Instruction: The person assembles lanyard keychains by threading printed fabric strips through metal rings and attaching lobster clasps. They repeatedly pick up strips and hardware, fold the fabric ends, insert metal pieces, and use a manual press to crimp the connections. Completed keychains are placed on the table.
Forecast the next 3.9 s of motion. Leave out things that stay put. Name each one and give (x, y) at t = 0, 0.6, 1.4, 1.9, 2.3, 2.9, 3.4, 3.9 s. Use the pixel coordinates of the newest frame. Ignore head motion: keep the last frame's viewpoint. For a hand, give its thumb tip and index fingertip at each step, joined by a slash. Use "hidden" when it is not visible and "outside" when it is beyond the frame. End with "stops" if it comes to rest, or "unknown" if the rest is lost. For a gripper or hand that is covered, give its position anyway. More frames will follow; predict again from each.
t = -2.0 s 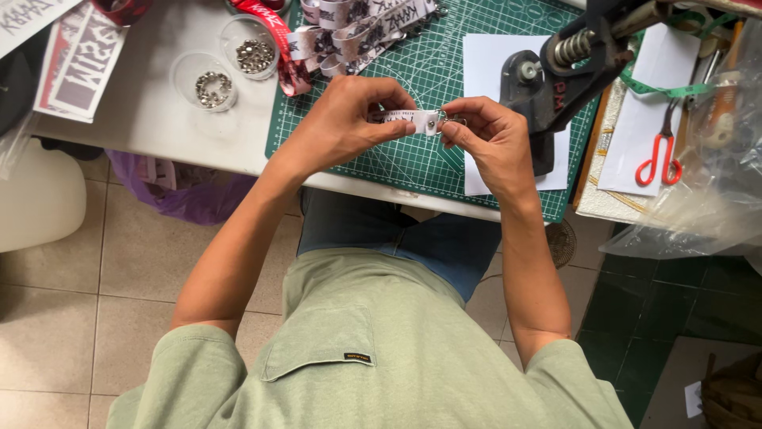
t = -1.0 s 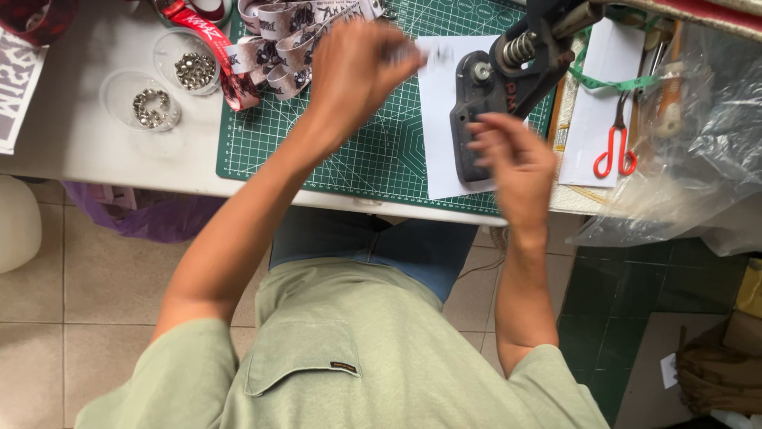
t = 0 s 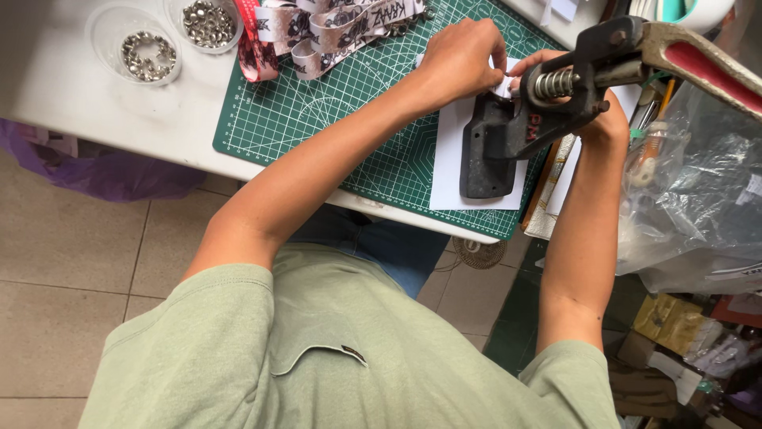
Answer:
white printed lanyard keychain: (498, 83) (485, 83) (478, 73) (476, 56) (477, 45) (468, 70) stops
metal hand press lever with red stripe: (705, 66) (705, 66) (705, 66) outside outside (724, 76) (718, 65) (666, 91)
left hand: (494, 73)/(496, 68) (499, 96)/(499, 76) (534, 41)/(543, 14) (555, 1)/outside outside (562, 29)/outside outside outside
right hand: (541, 89)/(522, 68) (531, 96)/(518, 77) outside outside outside outside/(759, 113) (713, 160)/(726, 152) (665, 193)/(655, 183)

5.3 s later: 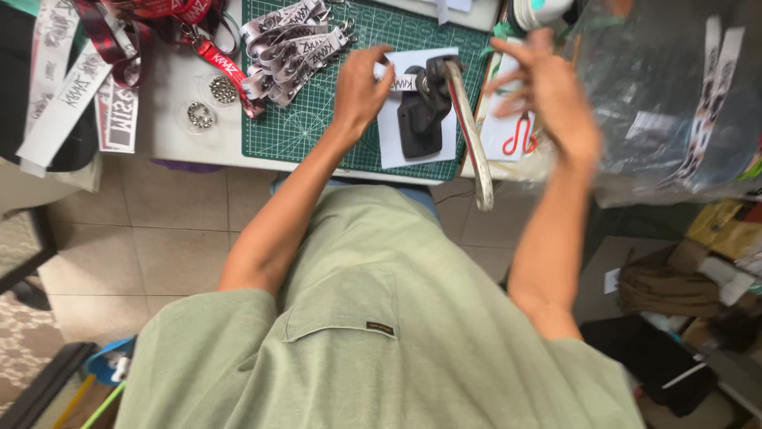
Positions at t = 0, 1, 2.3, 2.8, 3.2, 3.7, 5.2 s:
white printed lanyard keychain: (399, 81) (419, 27) (440, 92) (432, 113) (430, 121) (480, 210) (560, 201)
left hand: (398, 62)/(395, 47) (435, 19)/(431, 15) (456, 95)/(456, 86) (441, 116)/(441, 115) (443, 124)/(443, 81) (432, 192)/(429, 182) unknown
right hand: (510, 52)/(489, 74) (448, 14)/outside (476, 78)/(470, 71) (479, 107)/(477, 94) (473, 111)/(478, 91) (460, 204)/(455, 186) (521, 185)/(523, 177)

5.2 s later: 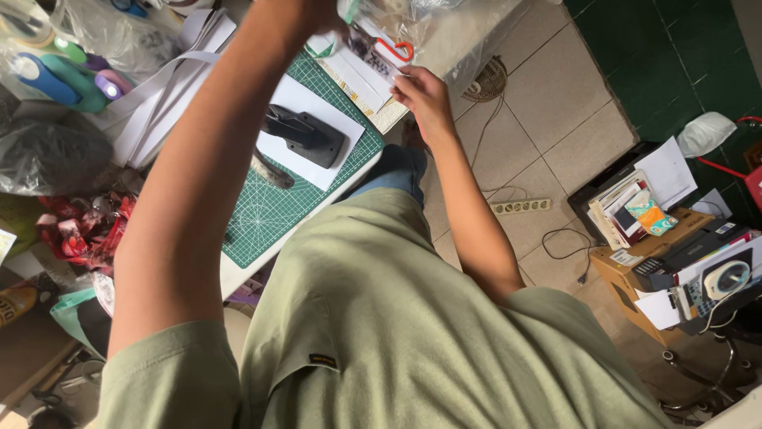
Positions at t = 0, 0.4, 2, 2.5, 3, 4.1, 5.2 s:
white printed lanyard keychain: (375, 57) (368, 61) (385, 24) stops
white printed lanyard keychain: hidden hidden hidden (249, 109) (259, 58) (278, 62) (272, 74)
right hand: (392, 70)/(391, 62) (373, 76)/(382, 65) (320, 164)/(319, 158) (317, 47)/(329, 50) (215, 80)/(219, 77) (234, 77)/(237, 77) (239, 76)/(228, 67)

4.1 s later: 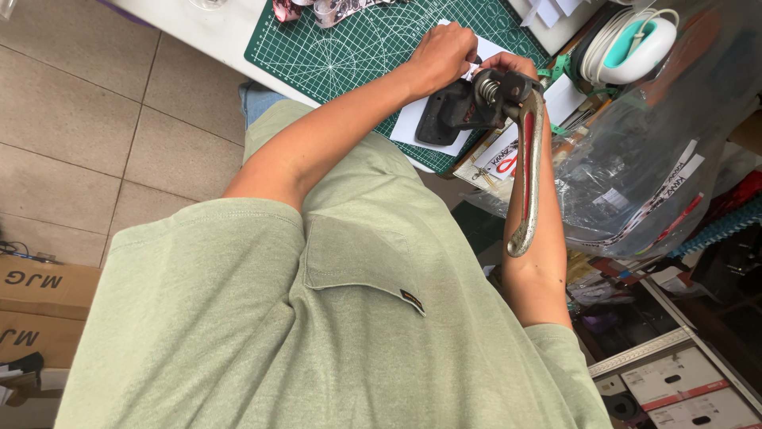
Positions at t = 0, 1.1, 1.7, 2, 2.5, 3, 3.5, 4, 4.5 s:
white printed lanyard keychain: (474, 67) (467, 71) (460, 65) (459, 66) (457, 62) (457, 73) (436, 67) stops
metal hand press lever with red stripe: (530, 169) (530, 169) (522, 132) (520, 133) (505, 134) (499, 148) (505, 140) (500, 135) (494, 142)
left hand: (472, 58)/(475, 52) (475, 78)/(482, 65) (462, 65)/(467, 52) (462, 65)/(466, 52) (456, 55)/(461, 42) (463, 69)/(474, 47) (478, 225)/(486, 197) (491, 200)/(489, 186) (470, 210)/(478, 196)
right hand: (479, 65)/(477, 63) (489, 94)/(495, 77) (522, 160)/(504, 164) (517, 157)/(499, 161) (491, 159)/(472, 159) (486, 172)/(478, 161) (463, 189)/(460, 190) (467, 177)/(466, 178) (458, 175)/(462, 172)

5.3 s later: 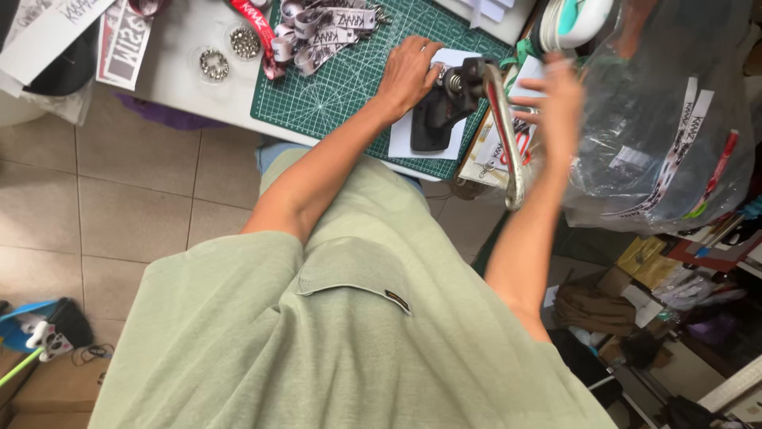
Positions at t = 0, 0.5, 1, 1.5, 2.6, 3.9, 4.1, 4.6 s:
white printed lanyard keychain: (436, 72) (455, 57) (486, 32) (509, 70) (528, 188) (503, 162) (505, 150) (505, 150)
left hand: (450, 63)/(450, 37) (458, 50)/(456, 43) (485, 27)/(491, 8) (480, 62)/(487, 58) (482, 90)/(504, 79) (330, 77)/(334, 63) (328, 83)/(329, 72) (363, 57)/(358, 40)
right hand: (555, 57)/(540, 39) (483, 50)/(493, 39) (545, 56)/(545, 46) (567, 102)/(568, 97) (556, 218)/(558, 214) (500, 174)/(509, 168) (475, 177)/(480, 172) (391, 136)/(389, 128)

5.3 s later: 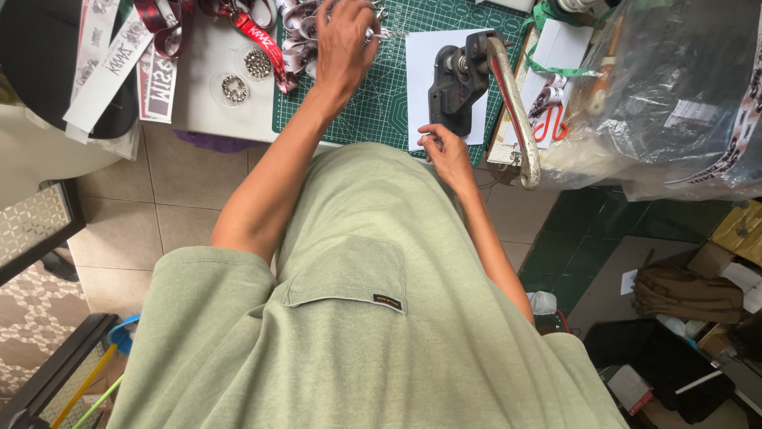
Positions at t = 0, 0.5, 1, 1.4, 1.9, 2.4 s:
white printed lanyard keychain: (363, 35) (409, 97) (408, 28) (424, 34) (411, 35) (408, 36)
left hand: (379, 35)/(380, 23) (409, 109)/(408, 85) (428, 27)/(418, 20) (466, 21)/(468, 14) (448, 28)/(444, 13) (443, 25)/(437, 13)
right hand: (423, 137)/(419, 131) (422, 101)/(420, 92) (449, 127)/(444, 123) (493, 27)/(491, 9) (467, 43)/(465, 35) (453, 29)/(453, 28)

